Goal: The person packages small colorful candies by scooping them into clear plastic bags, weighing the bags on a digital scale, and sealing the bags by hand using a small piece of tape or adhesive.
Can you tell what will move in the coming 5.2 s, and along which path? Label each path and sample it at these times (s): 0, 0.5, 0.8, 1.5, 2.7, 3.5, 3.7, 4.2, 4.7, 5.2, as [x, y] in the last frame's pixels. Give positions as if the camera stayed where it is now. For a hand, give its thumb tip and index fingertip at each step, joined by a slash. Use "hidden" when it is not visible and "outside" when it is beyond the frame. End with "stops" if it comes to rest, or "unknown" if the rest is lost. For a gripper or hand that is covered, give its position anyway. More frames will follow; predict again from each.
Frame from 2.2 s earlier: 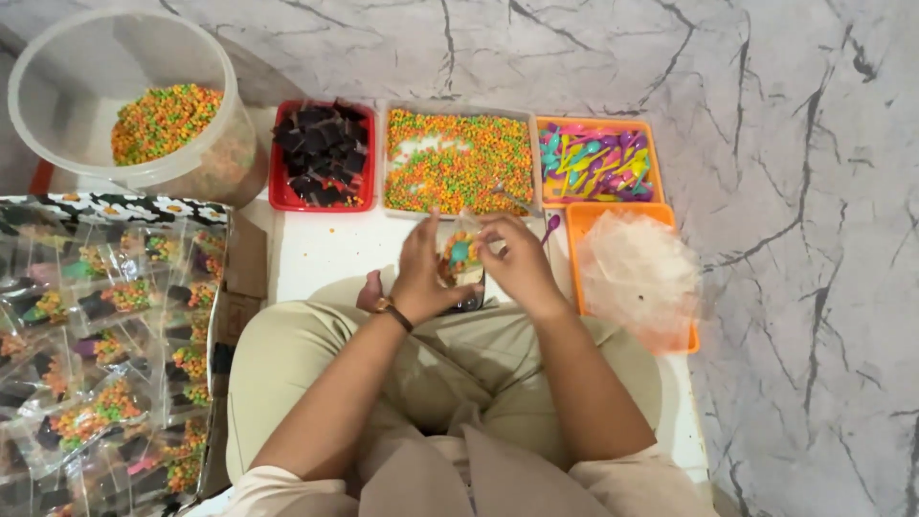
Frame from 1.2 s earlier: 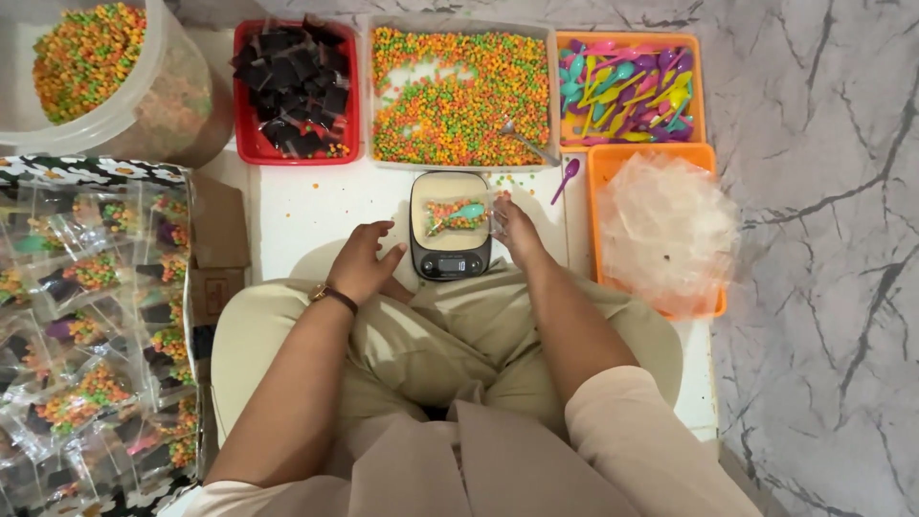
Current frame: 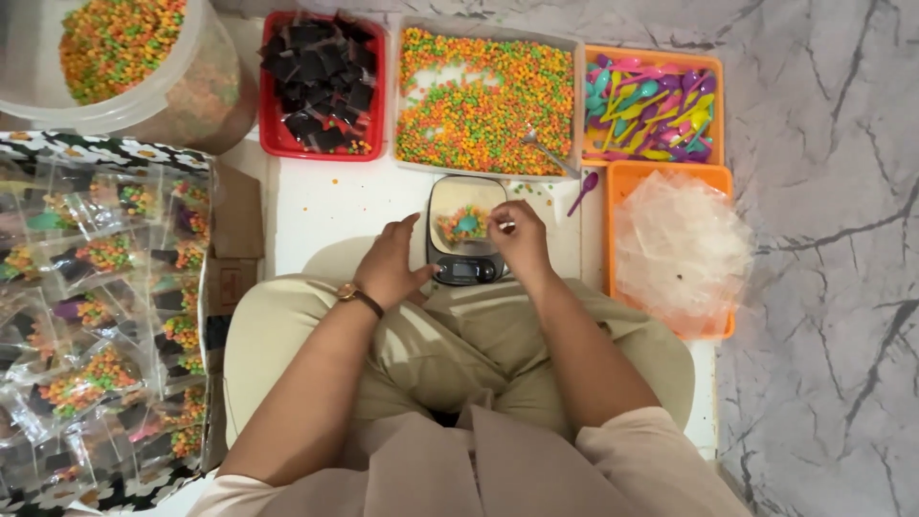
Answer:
clear candy bag with teal spoon: [465, 225] [370, 212] [335, 214] [296, 198] [432, 440] [457, 509] outside outside outside outside
small dark chocolate sachet: hidden hidden hidden [318, 48] [455, 357] [461, 379] [492, 392] [487, 409] hidden hidden
left hand: [430, 267]/[412, 216] [421, 237]/[386, 178] [389, 261]/[372, 181] [335, 231]/[343, 171] [478, 373]/[436, 312] [495, 401]/[456, 343] [481, 388]/[478, 357] [487, 412]/[488, 401] [489, 412]/[489, 397] [496, 423]/[498, 418]
right hand: [490, 226]/[493, 218] [411, 189]/[404, 179] [362, 128]/[359, 112] [331, 54]/[323, 40] [481, 370]/[477, 358] [486, 375]/[483, 369] [510, 390]/[507, 385] [505, 407]/[511, 390] [506, 382]/[516, 378] [511, 399]/[515, 399]

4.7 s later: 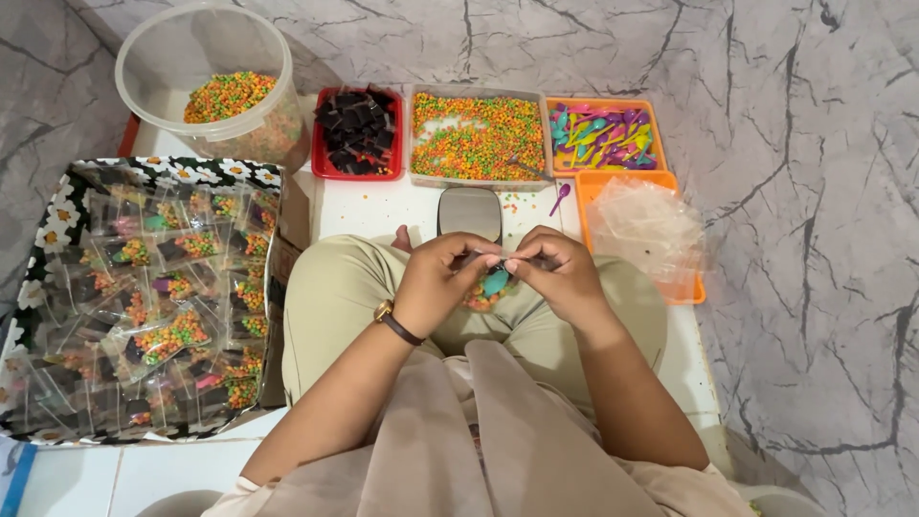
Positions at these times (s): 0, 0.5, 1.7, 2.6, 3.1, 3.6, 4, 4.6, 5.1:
clear candy bag with teal spoon: [490, 284] [499, 262] [521, 287] [127, 251] [141, 316] [143, 318] [136, 307] stops
left hand: [493, 263]/[491, 253] [497, 256]/[498, 255] [512, 299]/[519, 270] [150, 267]/[137, 240] [126, 331]/[96, 332] [179, 319]/[153, 304] [282, 233]/[276, 223] [355, 221]/[358, 214] [350, 216]/[352, 213]
right hand: [507, 267]/[514, 264] [509, 261]/[511, 255] [509, 307]/[505, 273] [591, 230]/[593, 223] unknown

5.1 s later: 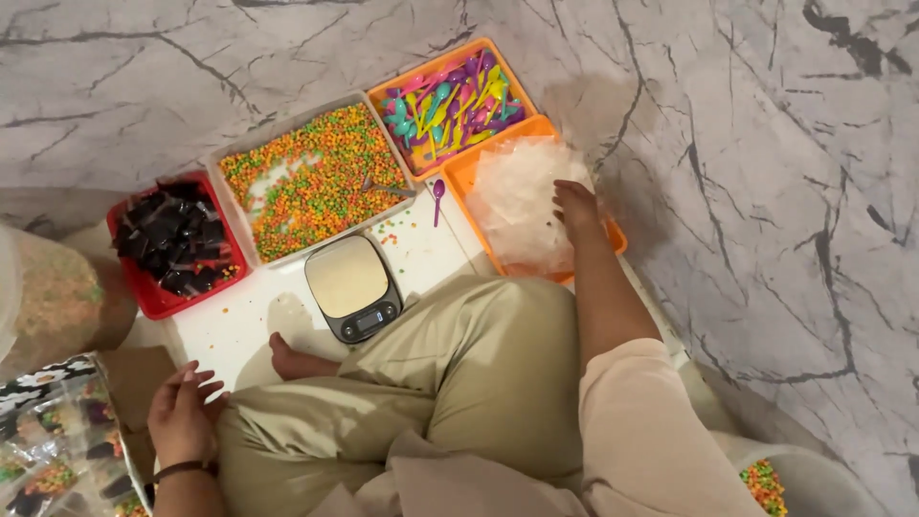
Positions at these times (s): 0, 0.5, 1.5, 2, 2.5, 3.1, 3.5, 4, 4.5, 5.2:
clear plastic bag: hidden hidden [566, 179] [513, 264] [385, 402] [372, 492] [334, 506] [349, 415] [378, 327] [319, 272]
left hand: [189, 378]/[193, 367] [185, 377]/[190, 368] [194, 388]/[196, 376] [260, 376]/[229, 359] [398, 437]/[326, 390] [346, 512]/[343, 502] outside/[261, 490] [359, 471]/[299, 398] [398, 355]/[371, 289] [342, 286]/[306, 253]
right hand: [559, 190]/[554, 182] [552, 177]/[548, 173] [604, 186]/[613, 182] [533, 244]/[550, 239] [405, 434]/[414, 389] [396, 463]/[393, 444] [389, 486]/[401, 467] [382, 422]/[383, 391] [383, 323]/[388, 320] [432, 170]/[434, 160]

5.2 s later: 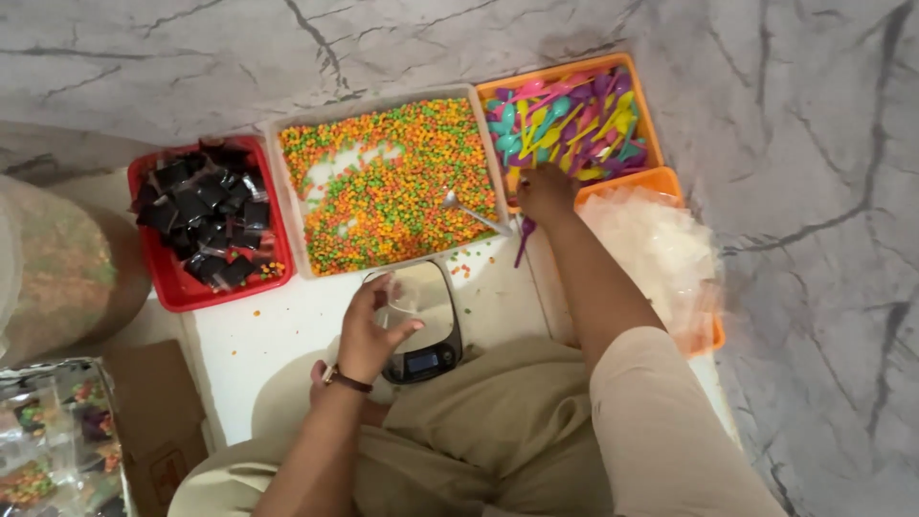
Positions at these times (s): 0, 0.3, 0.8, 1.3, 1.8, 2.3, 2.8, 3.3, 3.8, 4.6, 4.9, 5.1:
clear plastic bag: [401, 303] [397, 299] [395, 302] [388, 306] [344, 284] [364, 290] [393, 335] [393, 333] [391, 339] [396, 311] stops
small yellow plastic spoon: hidden [525, 173] [493, 192] [388, 298] [358, 283] [370, 307] [384, 333] [383, 333] [379, 338] [396, 306] stops
metal spoon: [474, 214] [474, 214] [474, 214] [474, 214] [477, 210] [469, 209] [364, 258] [449, 242] [366, 242] [465, 133] [484, 160] [497, 194]
left hand: [425, 326]/[387, 276] [423, 316]/[381, 267] [419, 311]/[379, 263] [413, 317]/[377, 272] [407, 310]/[374, 268] [415, 313]/[385, 269] [427, 364]/[404, 298] [424, 365]/[398, 297] [422, 372]/[393, 302] [435, 329]/[384, 271] stops
right hand: [521, 189]/[522, 176] [540, 173]/[538, 173] [489, 220]/[489, 218] [384, 311]/[373, 278] [495, 226]/[505, 211] [493, 222]/[498, 228] [386, 281]/[391, 283] [466, 259]/[470, 258] [384, 262]/[387, 265] [479, 142]/[478, 132] [506, 177]/[507, 173] [516, 207]/[512, 198]

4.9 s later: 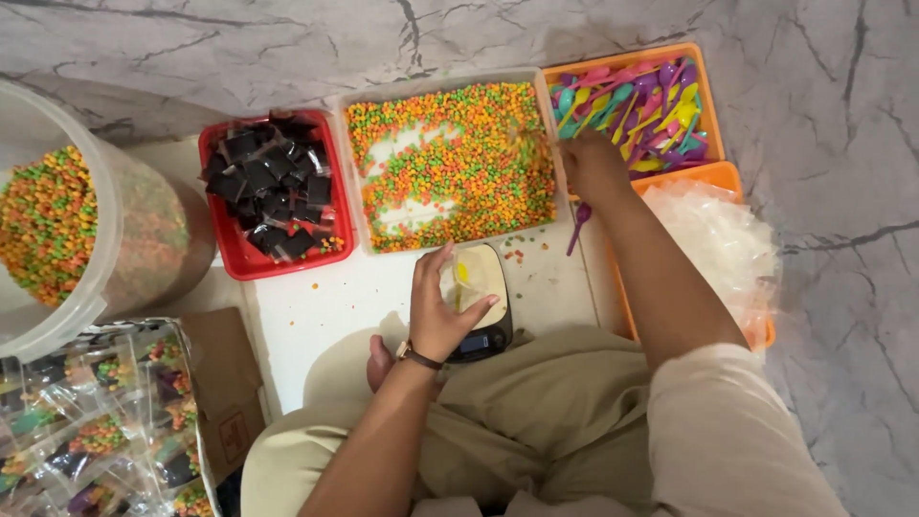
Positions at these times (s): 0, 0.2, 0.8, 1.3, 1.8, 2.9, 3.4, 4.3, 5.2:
clear plastic bag: [462, 280] [460, 277] [447, 277] [452, 275] [490, 195] [457, 203] [471, 204] stops
small yellow plastic spoon: [462, 274] [460, 273] [449, 272] [452, 272] [483, 200] [459, 202] [470, 200] stops
metal spoon: [541, 139] [556, 174] [567, 198] [550, 215] [553, 186] [523, 222] [540, 188] [541, 220] [552, 168]
left hand: [497, 299]/[451, 240] [494, 296]/[447, 240] [477, 294]/[429, 239] [480, 290]/[441, 245] [516, 217]/[477, 170] [484, 211]/[437, 187] [500, 214]/[456, 183] stops
right hand: [563, 157]/[563, 153] [576, 187]/[571, 179] [589, 214]/[584, 204] [593, 206]/[576, 211] [598, 198]/[582, 194] [554, 220]/[554, 215] [584, 197]/[567, 191] [570, 215]/[556, 217] [581, 195]/[576, 183]

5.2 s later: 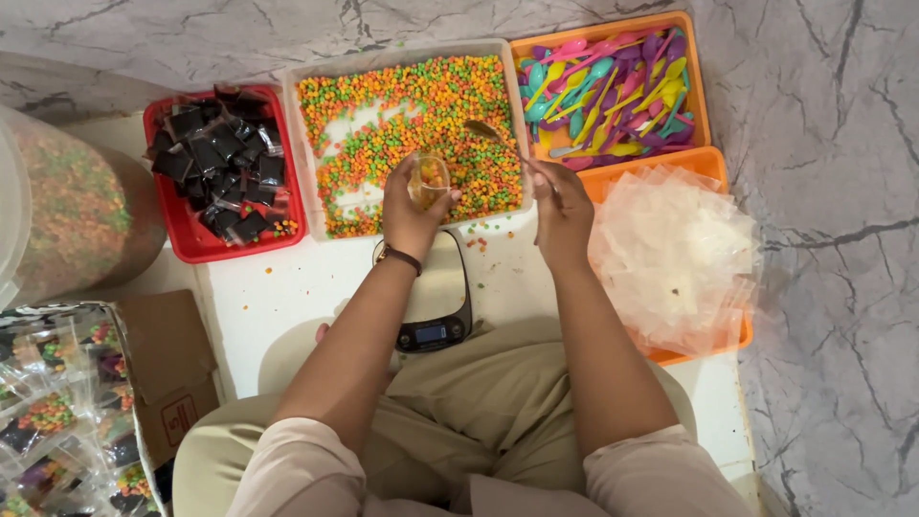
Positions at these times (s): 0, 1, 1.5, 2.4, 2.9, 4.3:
metal spoon: [503, 144] [492, 166] [486, 153] [496, 181] [471, 159] [488, 162]
right hand: [536, 175]/[532, 160] [545, 175]/[538, 173] [532, 178]/[524, 170] [547, 183]/[537, 181] [522, 189]/[515, 177] [529, 186]/[526, 177]

